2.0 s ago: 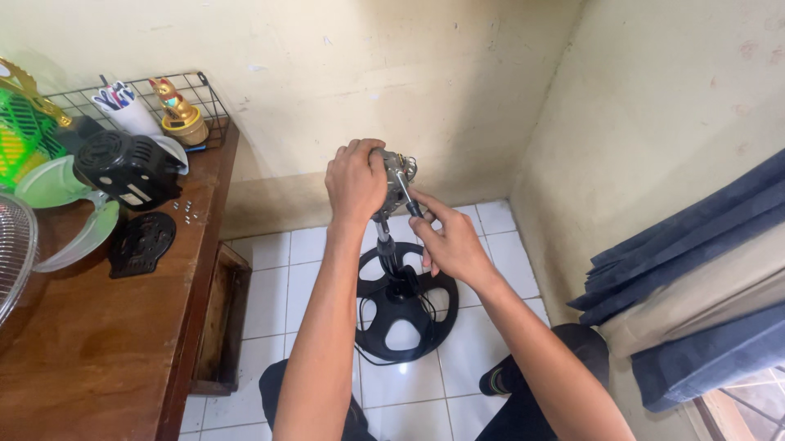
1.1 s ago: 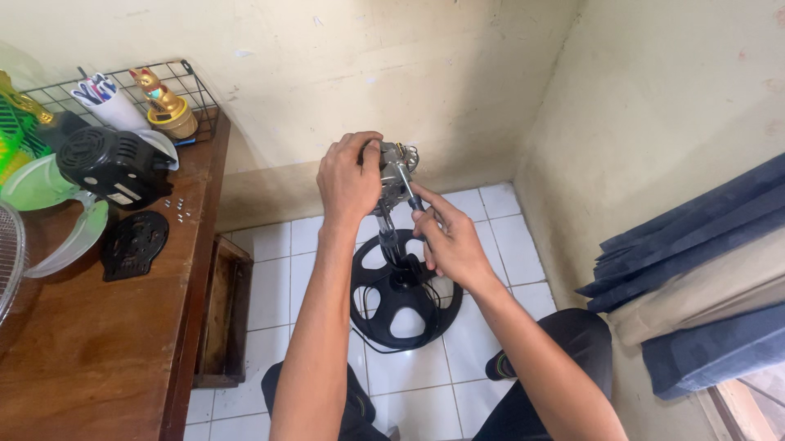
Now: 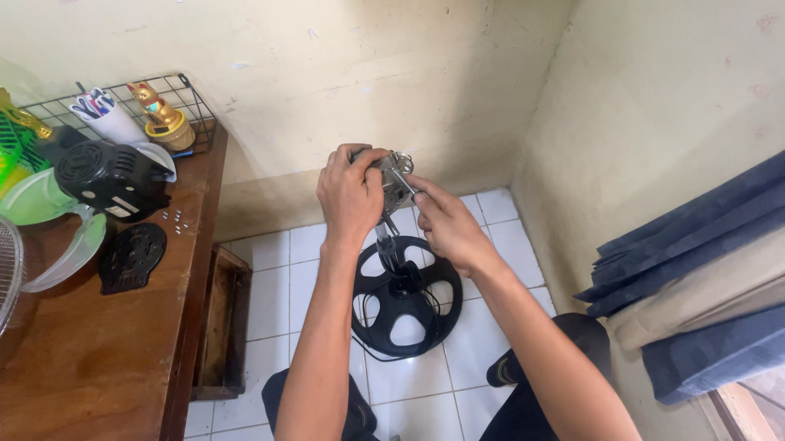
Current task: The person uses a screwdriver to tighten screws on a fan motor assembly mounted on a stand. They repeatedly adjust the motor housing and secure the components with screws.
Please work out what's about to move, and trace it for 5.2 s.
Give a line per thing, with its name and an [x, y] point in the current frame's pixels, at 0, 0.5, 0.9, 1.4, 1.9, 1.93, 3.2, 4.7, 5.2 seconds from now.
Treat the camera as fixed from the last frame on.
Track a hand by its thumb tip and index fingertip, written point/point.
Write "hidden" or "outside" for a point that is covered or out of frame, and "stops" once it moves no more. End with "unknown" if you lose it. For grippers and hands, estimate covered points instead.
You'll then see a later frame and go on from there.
right hand: [417, 196]/[403, 178] [414, 201]/[407, 175] [427, 221]/[405, 170] [414, 203]/[417, 194] [407, 203]/[424, 183] [410, 202]/[424, 185] [418, 196]/[431, 180] [423, 203]/[427, 206] [417, 213]/[420, 194]

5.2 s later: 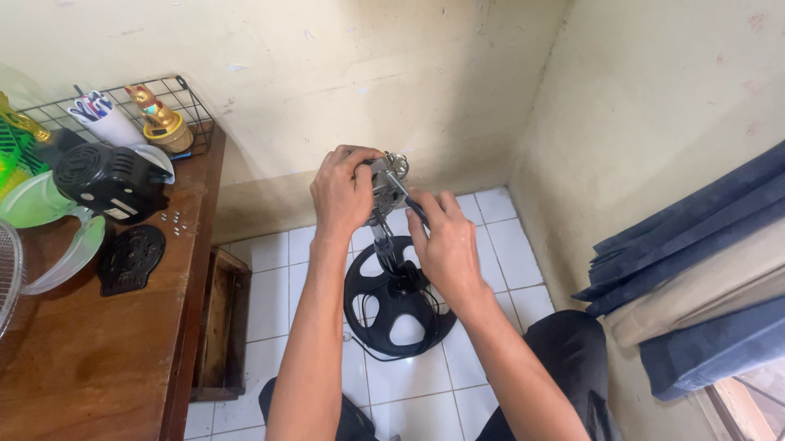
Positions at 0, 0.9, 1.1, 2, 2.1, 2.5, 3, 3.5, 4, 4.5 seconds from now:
right hand: [411, 213]/[413, 193] [404, 207]/[415, 198] [416, 197]/[423, 206] [408, 206]/[414, 194] [408, 209]/[413, 193] [413, 198]/[418, 197] [413, 198]/[419, 203] [410, 202]/[416, 194] stops

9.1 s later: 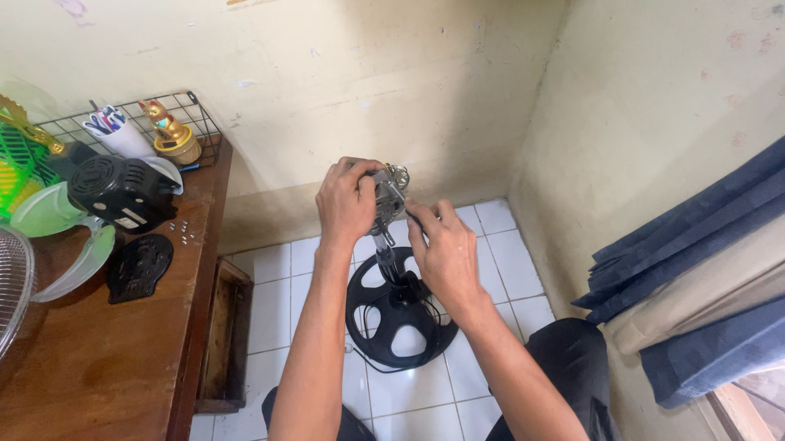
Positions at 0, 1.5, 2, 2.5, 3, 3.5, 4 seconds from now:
right hand: [410, 221]/[408, 201] [414, 216]/[420, 206] [403, 220]/[414, 197] [411, 214]/[419, 204] [411, 211]/[424, 198] [415, 218]/[416, 200] [408, 210]/[422, 196]

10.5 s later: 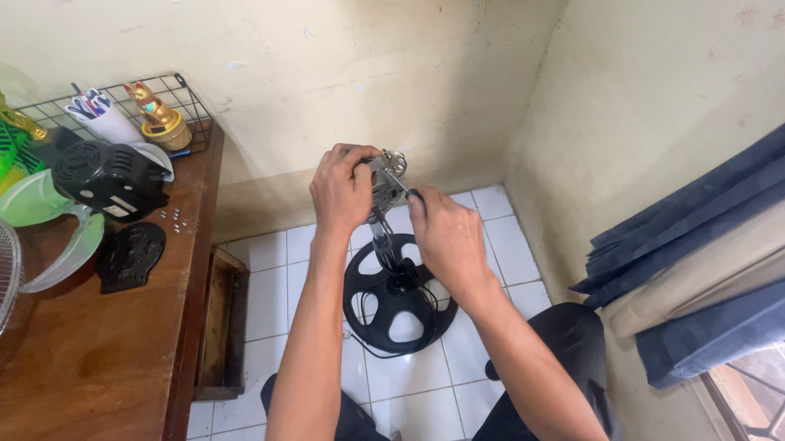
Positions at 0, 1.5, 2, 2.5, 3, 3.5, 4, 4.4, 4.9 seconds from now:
right hand: [411, 200]/[417, 195] [409, 196]/[423, 190] [410, 209]/[411, 191] [411, 201]/[418, 191] [403, 204]/[414, 187] [412, 209]/[414, 193] [408, 198]/[420, 178] [411, 206]/[418, 189] [417, 212]/[414, 191]

